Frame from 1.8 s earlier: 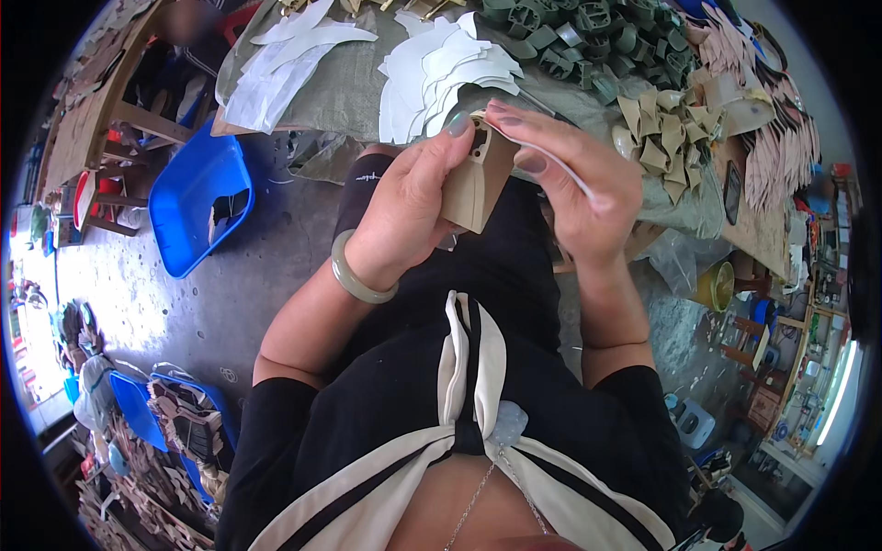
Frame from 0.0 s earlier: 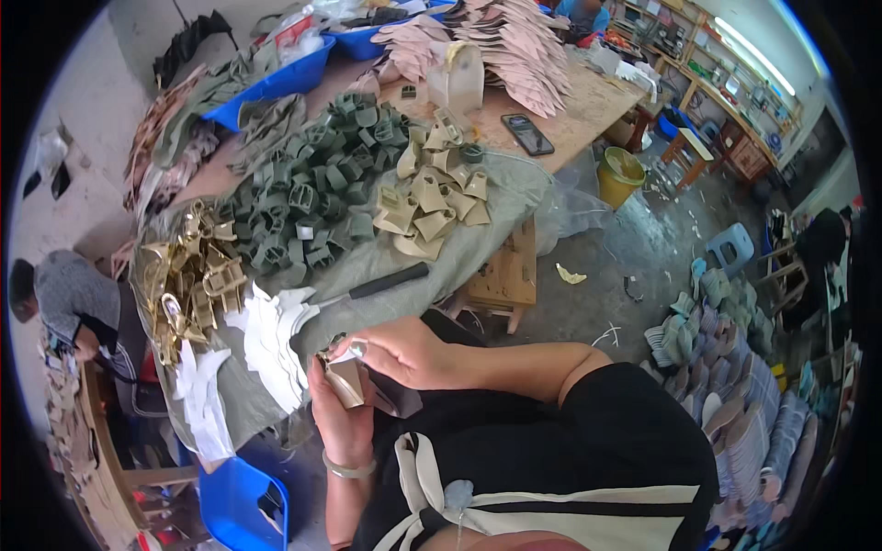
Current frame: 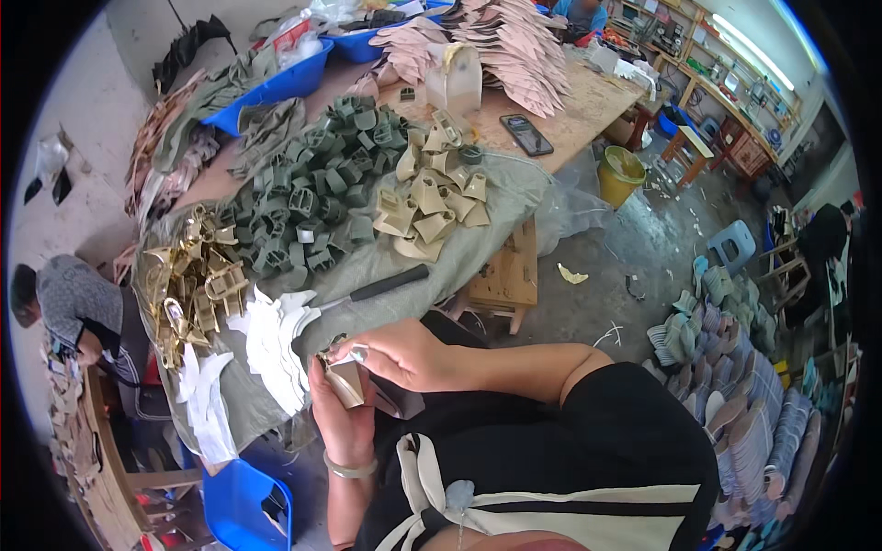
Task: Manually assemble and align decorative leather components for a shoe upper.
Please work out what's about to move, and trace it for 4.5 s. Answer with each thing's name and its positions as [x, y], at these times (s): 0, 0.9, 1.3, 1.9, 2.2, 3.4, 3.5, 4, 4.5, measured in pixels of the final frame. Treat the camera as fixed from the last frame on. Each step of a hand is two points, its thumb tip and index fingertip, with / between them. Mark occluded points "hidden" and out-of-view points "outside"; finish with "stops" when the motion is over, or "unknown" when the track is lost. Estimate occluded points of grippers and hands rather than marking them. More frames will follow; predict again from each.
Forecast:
tan plastic shoe heel: [345, 377] [348, 378] [340, 392] [346, 423] [343, 456] [279, 380] [276, 383] [272, 397] [299, 386]
gold leather heel wrap: [354, 353] [339, 347] [325, 373] [321, 407] [315, 444] [269, 368] [266, 370] [274, 385] [299, 370]
left hand: [313, 359]/[335, 347] [308, 362]/[347, 337] [302, 377]/[320, 333] [288, 408]/[305, 368] [286, 448]/[297, 410] [243, 369]/[258, 335] [241, 373]/[254, 341] [233, 398]/[244, 363] [255, 375]/[286, 344]
right hand: [365, 354]/[348, 349] [376, 386]/[350, 376] [379, 392]/[350, 384] [396, 451]/[357, 412] [395, 461]/[357, 455] [309, 388]/[296, 382] [304, 393]/[291, 385] [296, 416]/[274, 388] [288, 378]/[264, 347]

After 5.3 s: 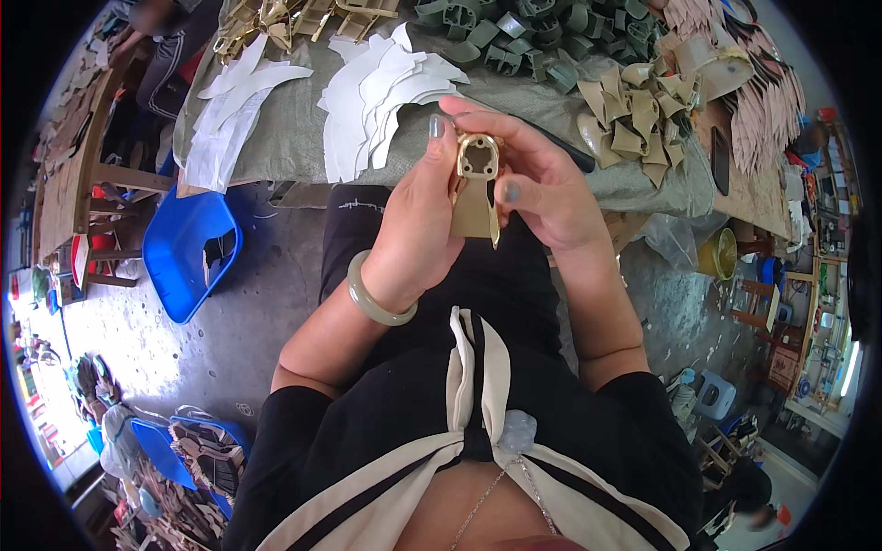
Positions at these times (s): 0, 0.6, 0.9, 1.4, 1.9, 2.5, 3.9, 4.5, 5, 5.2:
tan plastic shoe heel: [474, 190] [463, 201] [461, 207] [448, 185] [428, 175] [438, 172] [453, 175] [449, 181] [443, 156] [463, 138]
gold leather heel wrap: [493, 182] [481, 194] [479, 204] [470, 172] [444, 156] [450, 151] [463, 159] [454, 153] [467, 152] [489, 129]
left hand: [430, 123]/[494, 147] [415, 138]/[483, 163] [419, 135]/[488, 169] [420, 127]/[478, 137] [389, 126]/[439, 127] [395, 131]/[446, 128] [439, 158]/[453, 168] [411, 144]/[472, 167] [425, 132]/[468, 130] [446, 125]/[474, 122]
right hand: [493, 192]/[463, 117] [475, 132]/[455, 155] [464, 174]/[451, 150] [489, 186]/[472, 112] [465, 190]/[471, 138] [469, 178]/[460, 137] [464, 188]/[484, 191] [494, 149]/[505, 145] [484, 194]/[463, 218] [495, 181]/[478, 202]

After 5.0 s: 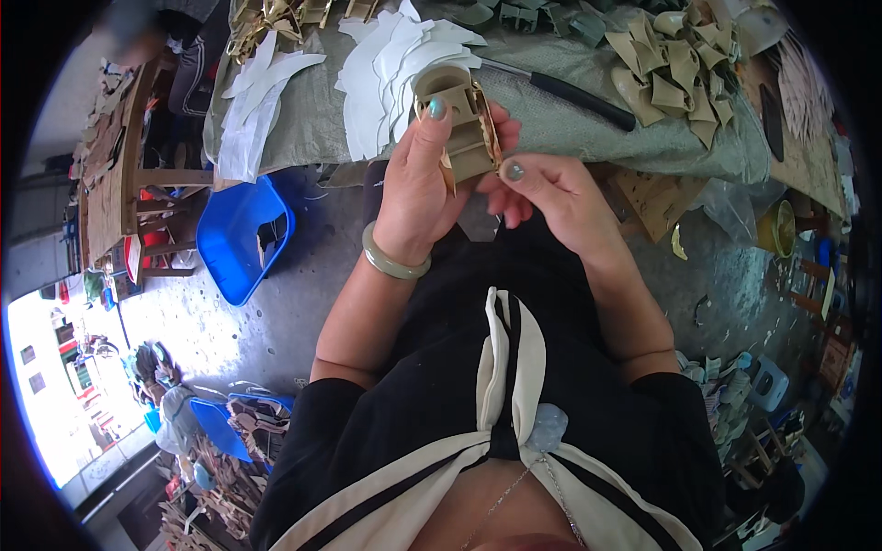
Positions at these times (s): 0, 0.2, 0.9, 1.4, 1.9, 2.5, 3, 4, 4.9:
tan plastic shoe heel: [458, 127] [479, 105] [466, 103] [482, 115] [451, 133] [452, 134] [437, 172] [426, 190] [435, 193]
gold leather heel wrap: [484, 120] [506, 93] [450, 112] [464, 122] [435, 142] [440, 144] [458, 159] [427, 169] [459, 189]
left hand: [431, 104]/[485, 96] [454, 93]/[492, 87] [464, 139]/[478, 142] [481, 159]/[496, 162] [457, 174]/[475, 183] [453, 183]/[463, 191] [396, 188]/[464, 105] [416, 200]/[443, 161] [464, 220]/[465, 154]
right hand: [507, 163]/[489, 190] [519, 148]/[506, 173] [504, 148]/[503, 166] [516, 165]/[507, 180] [500, 178]/[496, 193] [500, 180]/[491, 199] [478, 208]/[462, 236] [461, 227]/[459, 243] [459, 229]/[464, 249]

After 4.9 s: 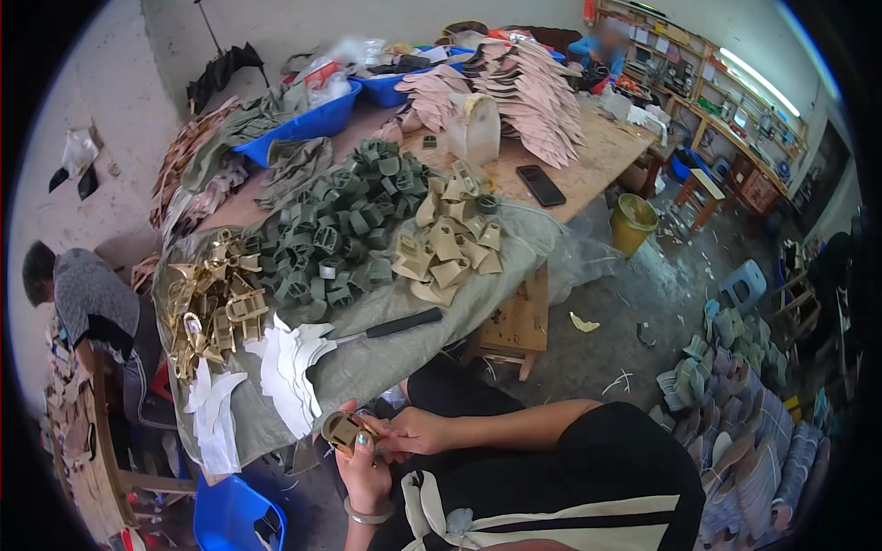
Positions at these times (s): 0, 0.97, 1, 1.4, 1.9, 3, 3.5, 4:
tan plastic shoe heel: [349, 434] [349, 433] [349, 433] [348, 431] [348, 435] [356, 440] [392, 449] [387, 449]
gold leather heel wrap: [360, 424] [360, 425] [361, 425] [360, 424] [359, 427] [369, 434] [394, 447] [389, 448]
left hand: [364, 437]/[350, 404] [356, 430]/[357, 407] [356, 430]/[357, 407] [353, 429]/[356, 407] [353, 430]/[355, 409] [358, 434]/[368, 422] [394, 445]/[405, 437] [391, 446]/[408, 442]
right hand: [377, 447]/[393, 457] [375, 450]/[394, 460] [375, 450]/[393, 460] [375, 450]/[392, 459] [376, 453]/[394, 464] [391, 421]/[384, 403] [390, 465]/[366, 447] [401, 467]/[365, 446]

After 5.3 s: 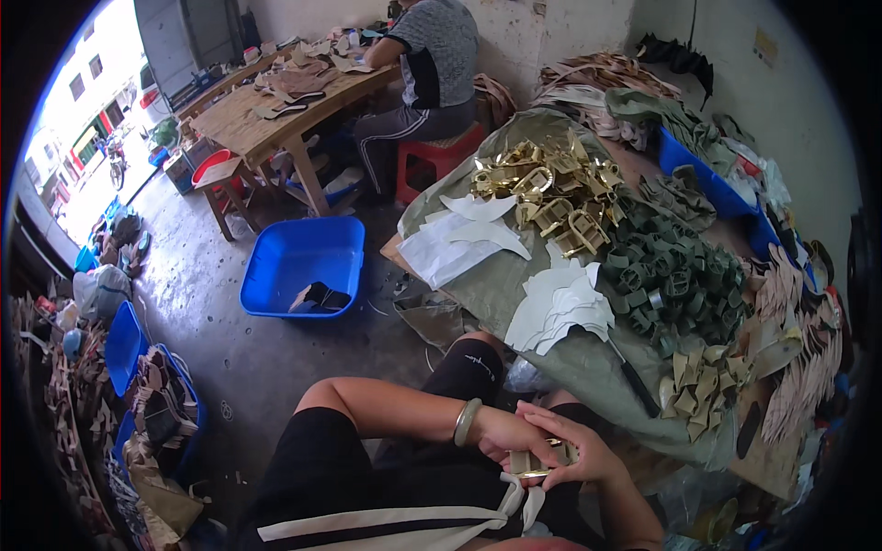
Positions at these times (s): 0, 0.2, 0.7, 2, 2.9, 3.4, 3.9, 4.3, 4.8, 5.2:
tan plastic shoe heel: [537, 461] [532, 457] [533, 438] [535, 464] [611, 409] [595, 413] [601, 416] [568, 433] [557, 447] [558, 451]
gold leather heel wrap: [537, 472] [532, 470] [536, 449] [537, 474] [624, 411] [613, 414] [614, 419] [575, 439] [563, 452] [564, 455]
left hand: [562, 457]/[553, 471] [556, 459]/[549, 472] [553, 432]/[549, 451] [552, 462]/[561, 460] [621, 364]/[627, 395] [611, 372]/[620, 388] [610, 374]/[620, 400] [584, 399]/[584, 421] [574, 418]/[579, 425] [566, 421]/[577, 419]
right hand: [543, 491]/[528, 415] [535, 491]/[525, 407] [545, 471]/[518, 392] [534, 490]/[545, 412] [652, 394]/[612, 370] [632, 394]/[603, 375] [630, 397]/[610, 381] [592, 423]/[582, 396] [574, 433]/[563, 414] [576, 436]/[567, 419]

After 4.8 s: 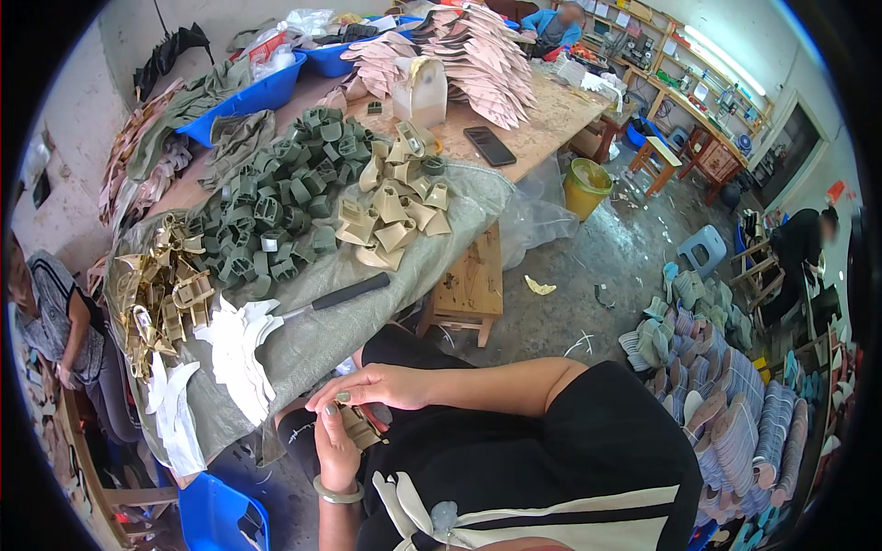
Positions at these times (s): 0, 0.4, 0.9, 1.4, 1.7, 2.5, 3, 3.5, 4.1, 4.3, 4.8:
tan plastic shoe heel: [358, 424] [355, 432] [346, 416] [343, 420] [343, 424] [335, 429] [343, 431] [332, 421] [349, 404] [352, 412] [362, 404]
gold leather heel wrap: [367, 419] [364, 426] [326, 403] [325, 405] [320, 416] [314, 423] [314, 417] [314, 410] hidden hidden hidden
left hand: [324, 406]/[349, 387] [320, 420]/[338, 392] [310, 411]/[324, 388] [306, 418]/[315, 394] [316, 415]/[324, 396] [287, 427]/[304, 401] [305, 422]/[319, 402] [298, 417]/[309, 387] [315, 389]/[326, 371] [325, 391]/[329, 368] [342, 395]/[353, 376]
right hand: [348, 403]/[321, 414] [340, 415]/[317, 420] [333, 398]/[314, 401] [332, 404]/[309, 406] [335, 406]/[309, 412] [329, 417]/[302, 419] [323, 417]/[307, 425] [319, 404]/[303, 411] [330, 377]/[315, 393] [327, 389]/[315, 397] [340, 381]/[330, 392]

